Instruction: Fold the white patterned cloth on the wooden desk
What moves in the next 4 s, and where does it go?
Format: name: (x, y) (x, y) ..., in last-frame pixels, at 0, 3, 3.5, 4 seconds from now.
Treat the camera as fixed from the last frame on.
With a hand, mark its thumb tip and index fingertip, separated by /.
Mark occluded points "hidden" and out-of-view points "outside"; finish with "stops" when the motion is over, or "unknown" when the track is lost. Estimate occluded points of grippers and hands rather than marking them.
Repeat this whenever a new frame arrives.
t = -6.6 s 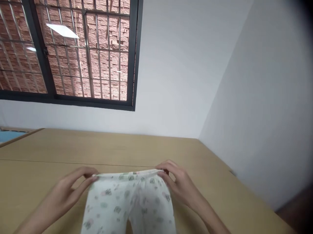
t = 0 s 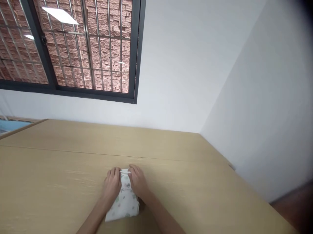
white patterned baby pants: (124, 198) (125, 185) (124, 188) (127, 183)
left hand: (117, 175)/(121, 173) (113, 205)/(116, 200) (118, 199)/(121, 195) (120, 178)/(122, 180)
right hand: (130, 174)/(128, 173) (129, 210)/(127, 205) (135, 202)/(128, 196) (131, 174)/(130, 175)

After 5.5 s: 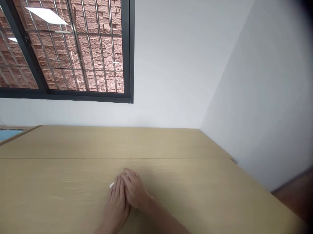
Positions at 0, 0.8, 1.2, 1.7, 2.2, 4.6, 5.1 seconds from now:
white patterned baby pants: (120, 188) (124, 189) (123, 190) (125, 187) (126, 184) (123, 216) (127, 210)
left hand: (124, 195)/(124, 180) (126, 200)/(120, 183) (126, 198)/(117, 183) (125, 197)/(121, 183) (114, 194)/(122, 183) unknown
right hand: (124, 185)/(120, 176) (125, 186)/(125, 171) (125, 188)/(126, 173) (129, 195)/(128, 178) (137, 194)/(129, 179) outside/(122, 187) unknown

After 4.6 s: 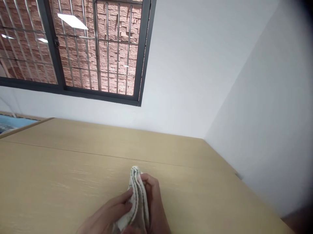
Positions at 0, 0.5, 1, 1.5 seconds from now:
white patterned baby pants: (136, 201) (137, 200) (138, 198) (132, 189)

